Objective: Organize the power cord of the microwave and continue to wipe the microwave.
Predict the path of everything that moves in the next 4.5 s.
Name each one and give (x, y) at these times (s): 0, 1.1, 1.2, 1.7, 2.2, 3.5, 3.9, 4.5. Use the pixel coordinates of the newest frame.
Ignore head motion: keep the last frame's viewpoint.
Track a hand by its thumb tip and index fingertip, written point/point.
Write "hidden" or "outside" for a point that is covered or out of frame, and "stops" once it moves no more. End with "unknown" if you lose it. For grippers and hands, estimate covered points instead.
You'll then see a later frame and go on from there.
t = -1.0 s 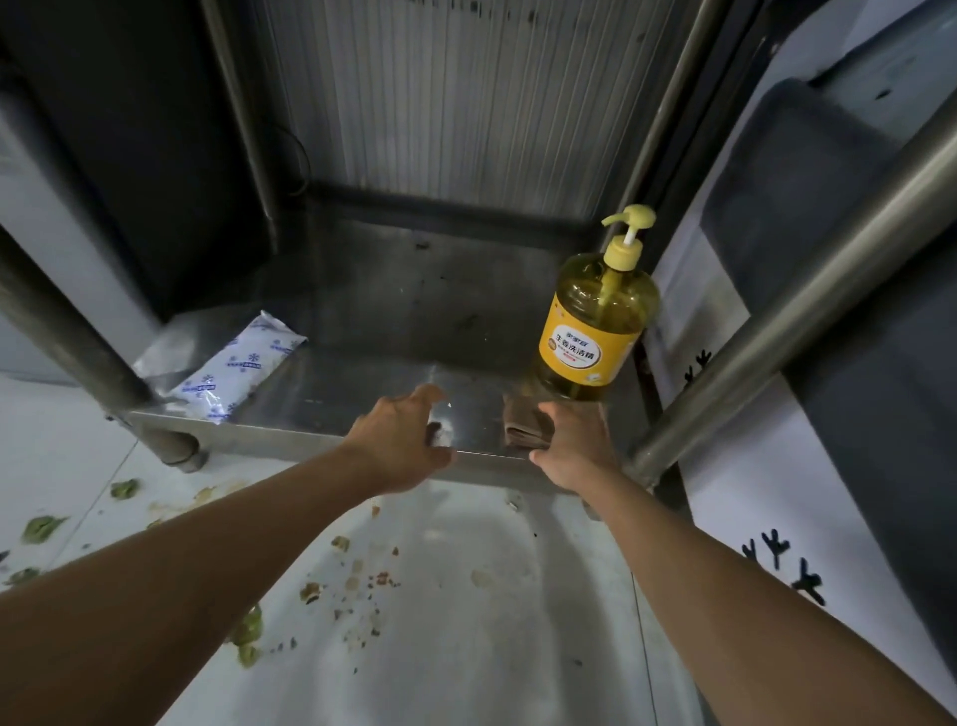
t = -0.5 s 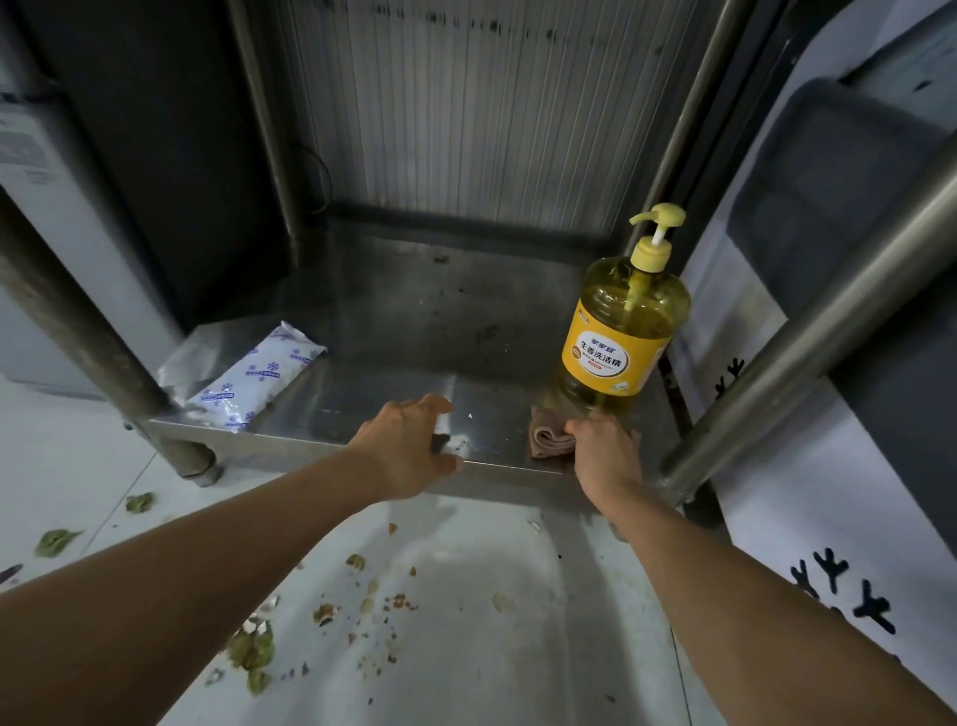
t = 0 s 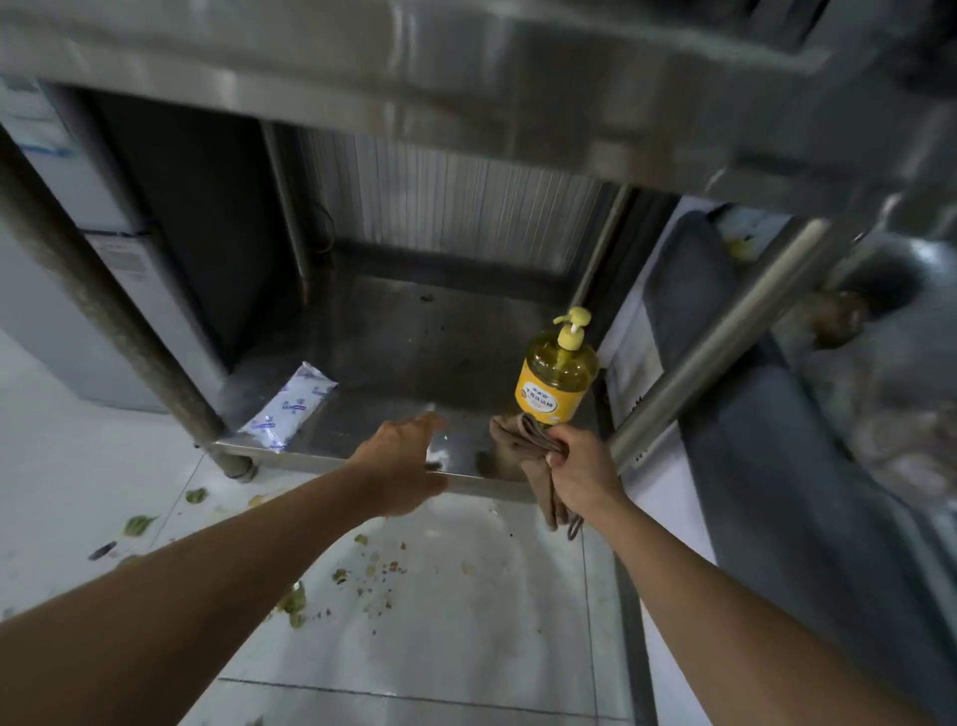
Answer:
brown cleaning cloth: (538, 458) hidden hidden hidden outside outside outside outside

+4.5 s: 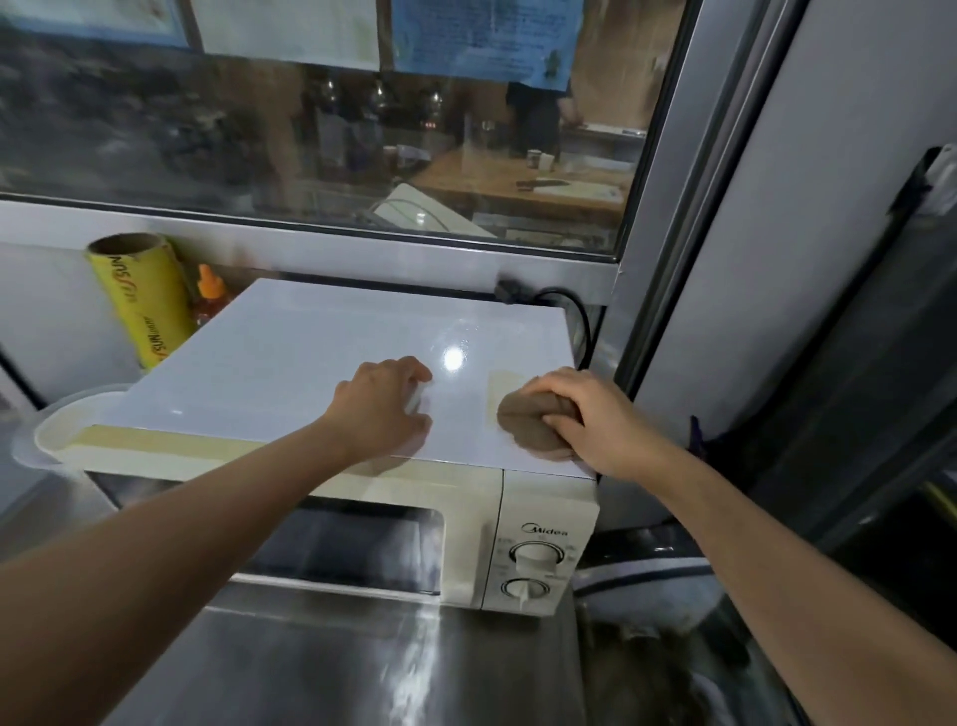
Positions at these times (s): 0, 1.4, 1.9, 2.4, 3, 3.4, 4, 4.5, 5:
brown cleaning cloth: (535, 419) (404, 347) (378, 316) (297, 408) (219, 684) outside outside outside outside
left hand: (428, 413)/(427, 370) (322, 380)/(320, 340) (190, 393)/(193, 342) (38, 469)/(55, 409) (143, 632)/(174, 656) outside outside outside outside
right hand: (544, 418)/(517, 397) (410, 332)/(392, 323) (382, 302)/(374, 280) (300, 391)/(298, 363) (244, 657)/(229, 609) outside outside outside outside

